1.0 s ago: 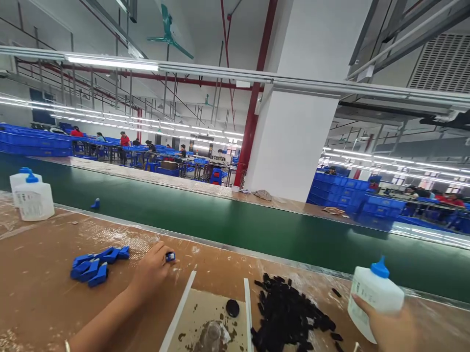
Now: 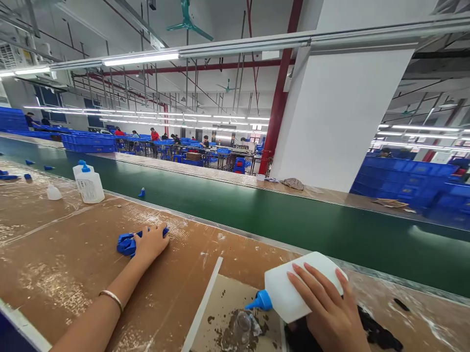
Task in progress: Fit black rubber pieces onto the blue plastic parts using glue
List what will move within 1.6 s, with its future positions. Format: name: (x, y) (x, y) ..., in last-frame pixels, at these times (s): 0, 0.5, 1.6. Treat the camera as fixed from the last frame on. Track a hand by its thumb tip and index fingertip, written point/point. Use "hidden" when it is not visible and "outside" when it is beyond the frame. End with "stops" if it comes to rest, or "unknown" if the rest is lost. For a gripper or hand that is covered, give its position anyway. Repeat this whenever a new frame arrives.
white glue bottle with blue nozzle: (298, 287) (310, 288) (314, 293)
bunch of blue plastic parts: (129, 243) (131, 242) (100, 254)
blue plastic part: (165, 232) (167, 231) (140, 240)
left hand: (166, 235)/(166, 226) (166, 234)/(168, 228) (147, 239)/(141, 233)
right hand: (313, 295)/(291, 275) (324, 297)/(301, 275) (330, 302)/(301, 280)

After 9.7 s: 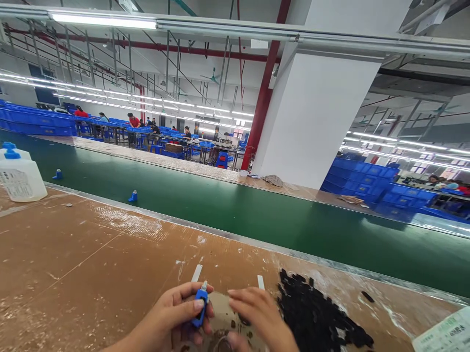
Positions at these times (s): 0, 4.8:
blue plastic part: (200, 305) (96, 272)
left hand: (208, 296)/(214, 289) outside/(220, 324)

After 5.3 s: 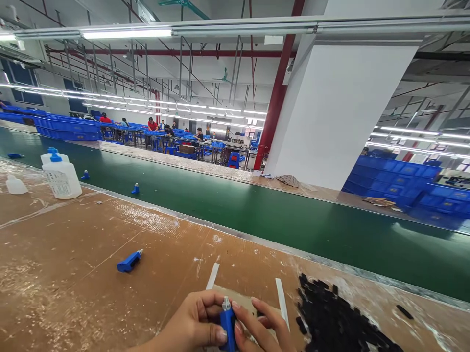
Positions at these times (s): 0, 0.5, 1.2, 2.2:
blue plastic part: (228, 326) (231, 319) (216, 296) hidden
left hand: (232, 341)/(236, 316) (227, 331)/(239, 302) (217, 288)/(232, 287) (151, 240)/(153, 239)

